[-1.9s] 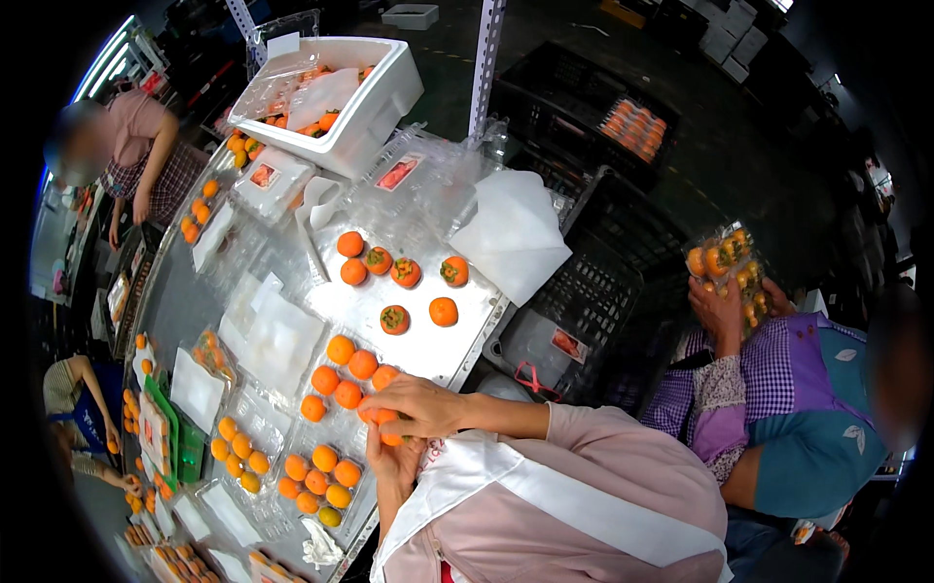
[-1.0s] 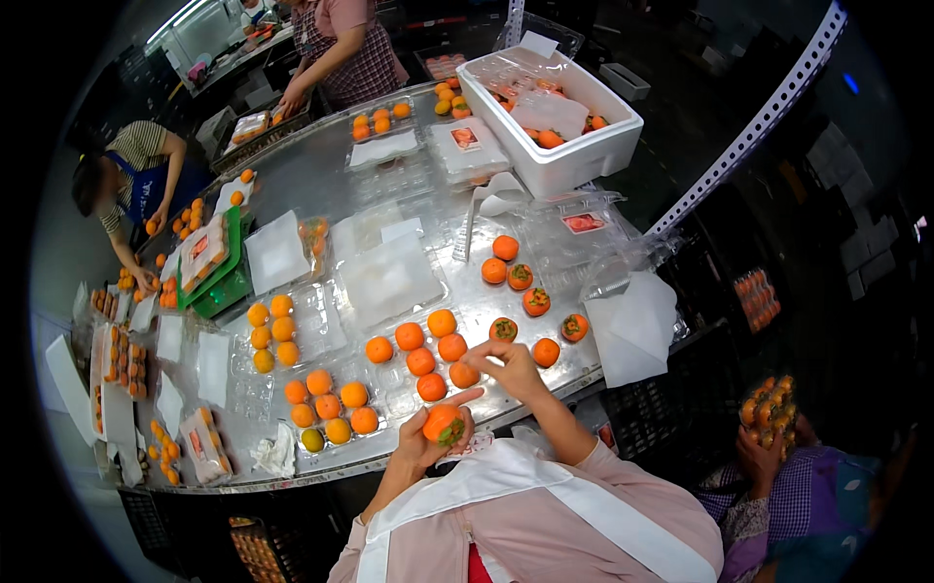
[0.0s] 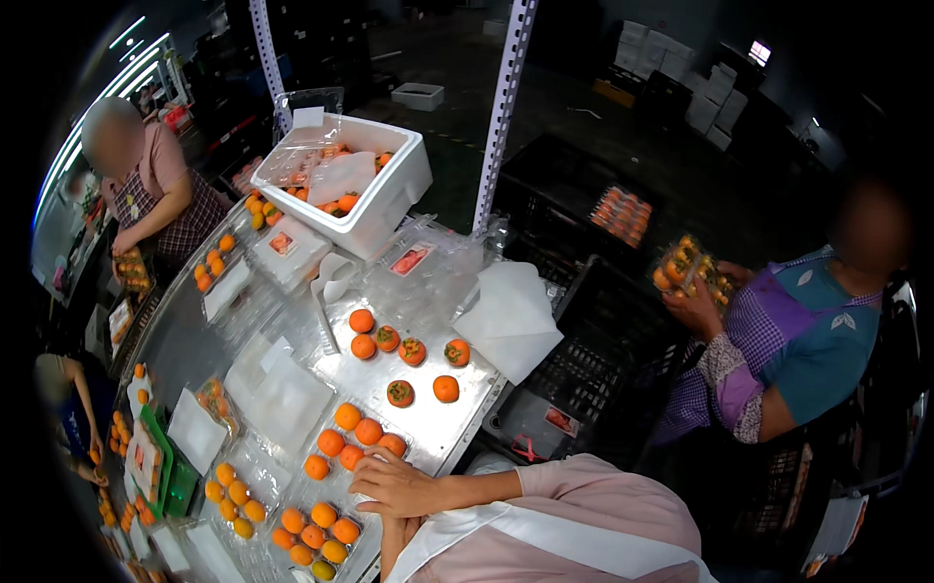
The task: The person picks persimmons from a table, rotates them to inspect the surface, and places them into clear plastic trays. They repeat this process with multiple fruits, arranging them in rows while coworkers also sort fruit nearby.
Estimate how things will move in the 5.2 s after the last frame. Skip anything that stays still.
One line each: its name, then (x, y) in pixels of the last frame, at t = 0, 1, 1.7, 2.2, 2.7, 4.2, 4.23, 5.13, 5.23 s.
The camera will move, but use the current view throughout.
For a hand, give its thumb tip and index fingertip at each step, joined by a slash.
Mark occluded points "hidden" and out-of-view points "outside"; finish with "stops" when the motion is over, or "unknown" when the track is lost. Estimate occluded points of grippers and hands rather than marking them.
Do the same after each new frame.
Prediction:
orange persimmon: hidden (443, 499) (420, 485) (397, 478) (379, 476) (379, 486) (380, 485) (377, 494) (380, 495)
right hand: (363, 509)/(355, 490) (376, 468)/(369, 455) (380, 453)/(371, 446) (381, 451)/(377, 447) (385, 499)/(352, 461) (398, 491)/(367, 466) (399, 496)/(365, 470) (391, 508)/(360, 484) (390, 503)/(362, 482)

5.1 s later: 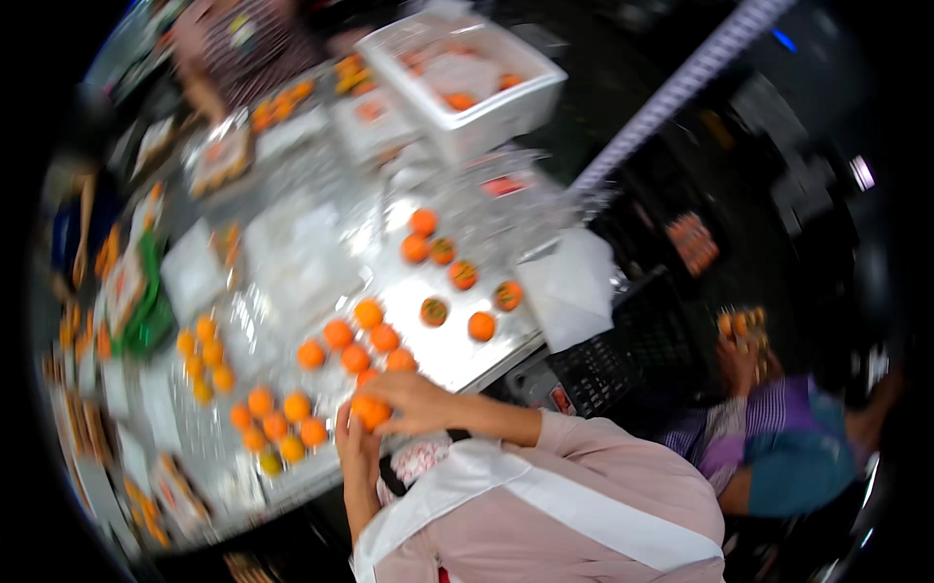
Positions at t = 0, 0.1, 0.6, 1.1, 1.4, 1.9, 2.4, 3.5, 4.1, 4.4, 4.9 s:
orange persimmon: (371, 410) (374, 413) (410, 387) (434, 377) (434, 380) (408, 419) (365, 432) (330, 415) (338, 454) (321, 429) (364, 297)
left hand: (353, 415)/(351, 395) (358, 404)/(362, 387) (415, 378)/(412, 369) (441, 368)/(432, 363) (438, 370)/(433, 368) (396, 393)/(410, 399) (336, 409)/(369, 393) (299, 419)/(335, 401) (341, 458)/(339, 424) (297, 449)/(305, 428) (266, 475)/(265, 468)
right hand: (381, 431)/(359, 394) (382, 426)/(363, 394) (470, 364)/(472, 359) (497, 355)/(500, 351) (520, 343)/(521, 330) (623, 334)/(620, 323) (398, 413)/(385, 402) (449, 368)/(458, 371) (361, 467)/(333, 436) (341, 441)/(321, 409) (368, 304)/(378, 276)

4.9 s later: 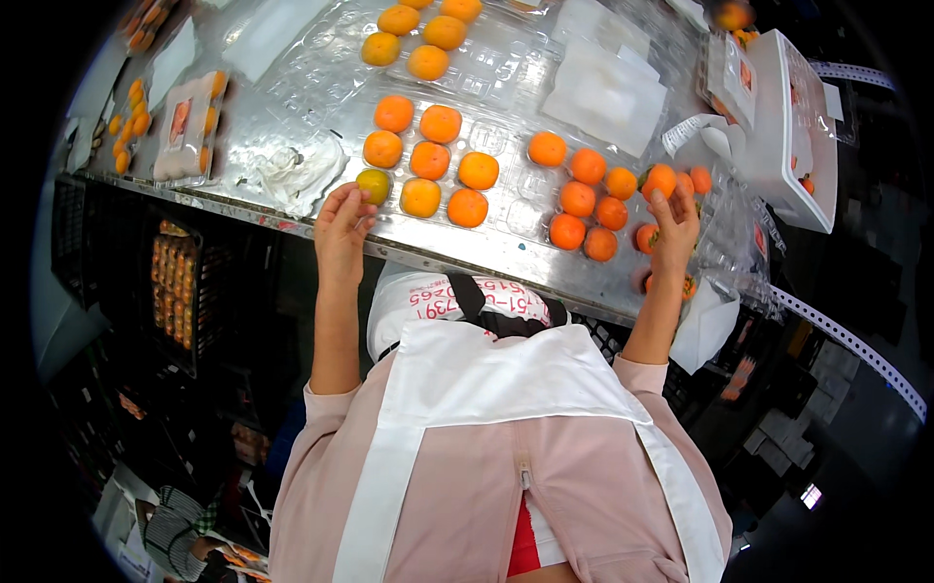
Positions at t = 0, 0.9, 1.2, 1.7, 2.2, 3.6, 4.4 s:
orange persimmon: (660, 182) (550, 176) (538, 180) stops
red-orange persimmon: (568, 230) (568, 230) (568, 230) (568, 230) (568, 230) (583, 242) (591, 257)
left hand: (353, 193)/(355, 184) (371, 195)/(371, 187) (379, 192)/(379, 185) (384, 194)/(384, 187) (399, 193)/(400, 184) (584, 227)/(592, 222) (592, 292)/(604, 213)
right hand: (657, 190)/(668, 177) (543, 198)/(564, 162) (537, 200)/(549, 166) (562, 189)/(580, 160) (613, 190)/(629, 170) (571, 281)/(607, 232) (653, 226)/(624, 200)

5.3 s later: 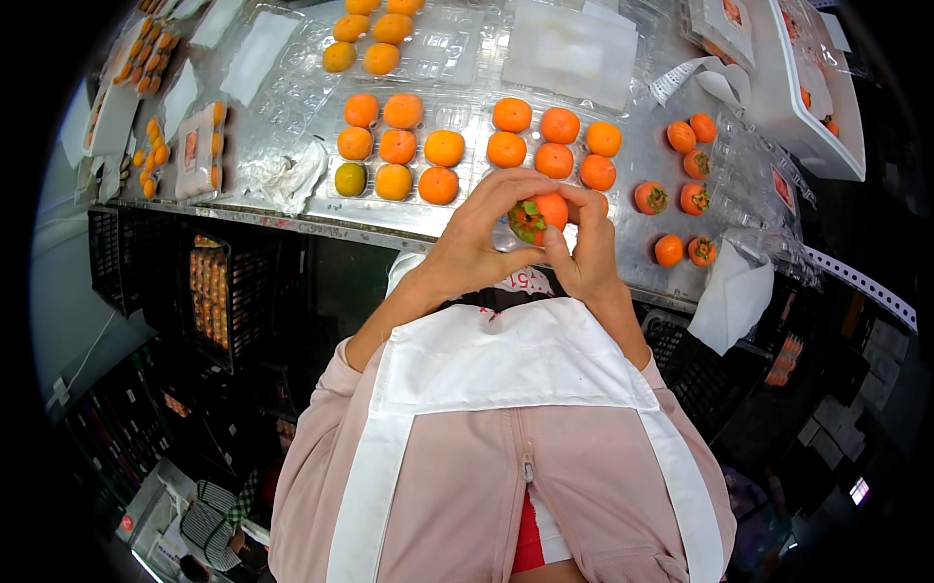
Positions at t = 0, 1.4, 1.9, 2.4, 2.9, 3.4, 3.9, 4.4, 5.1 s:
red-orange persimmon: (540, 216) (535, 215) (546, 213) (550, 222) (570, 218) (544, 198) stops
left hand: (541, 246)/(555, 187) (521, 239)/(545, 182) (541, 246)/(542, 182) (534, 246)/(556, 188) (514, 237)/(523, 186) (480, 229)/(486, 200) (482, 231)/(490, 203) (483, 231)/(491, 205) (517, 211)/(517, 179)
right hand: (545, 226)/(559, 186) (547, 199)/(528, 194) (567, 200)/(533, 191) (543, 210)/(534, 197) (571, 235)/(570, 197) (538, 216)/(555, 178) (533, 216)/(555, 182) (547, 172)/(564, 146) (555, 180)/(584, 144)

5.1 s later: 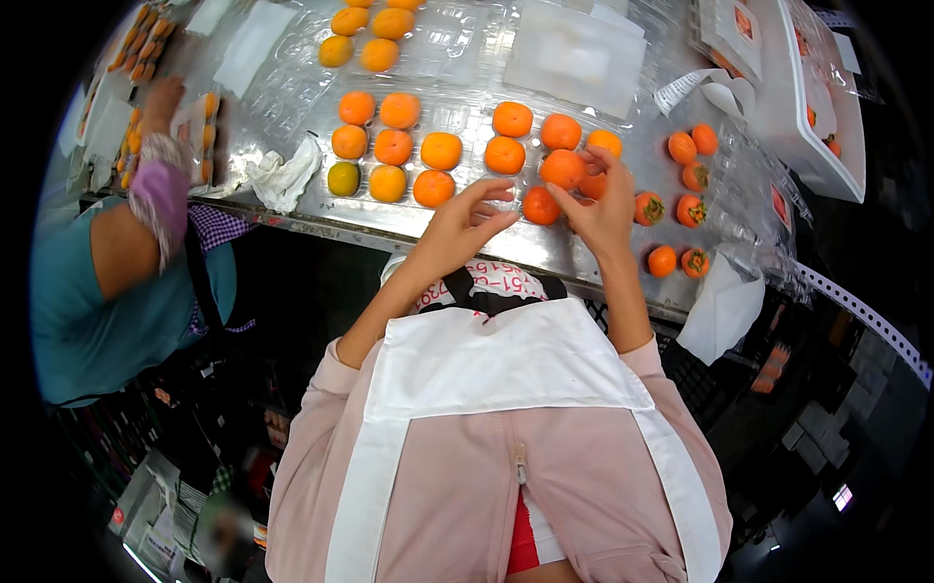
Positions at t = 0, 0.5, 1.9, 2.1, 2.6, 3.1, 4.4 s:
red-orange persimmon: (563, 169) (551, 207) (551, 246) (540, 247) (564, 168) (553, 166) (552, 167)
left hand: (513, 219)/(515, 186) (545, 250)/(552, 169) (548, 239)/(558, 166) (532, 229)/(544, 174) (458, 197)/(464, 173) (459, 196)/(467, 178) (470, 198)/(475, 182)
right hand: (553, 188)/(585, 154) (552, 237)/(578, 183) (582, 258)/(545, 208) (563, 266)/(534, 211) (555, 183)/(582, 153) (541, 180)/(572, 158) (548, 182)/(561, 157)

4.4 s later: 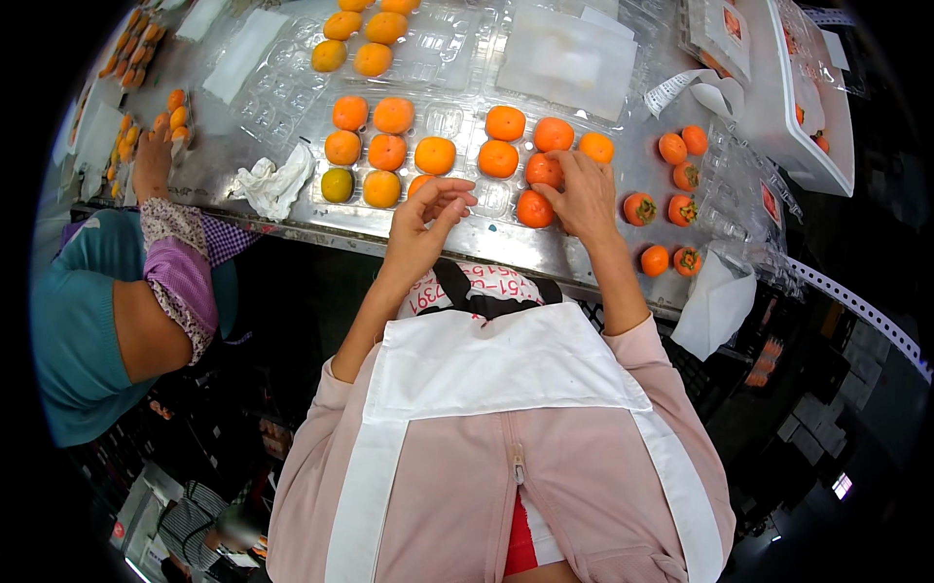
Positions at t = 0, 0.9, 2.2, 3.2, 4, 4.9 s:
orange persimmon with green calyx: (655, 261) (655, 261) (567, 244) (568, 227) (564, 217) (547, 217)
left hand: (465, 203)/(469, 186) (459, 206)/(464, 192) (563, 258)/(580, 220) (552, 254)/(564, 204) (546, 247)/(560, 198) (536, 251)/(544, 178)
right hand: (541, 185)/(553, 160) (558, 147)/(567, 120) (595, 259)/(577, 207) (620, 214)/(546, 232) (596, 222)/(565, 197) (554, 242)/(567, 183)

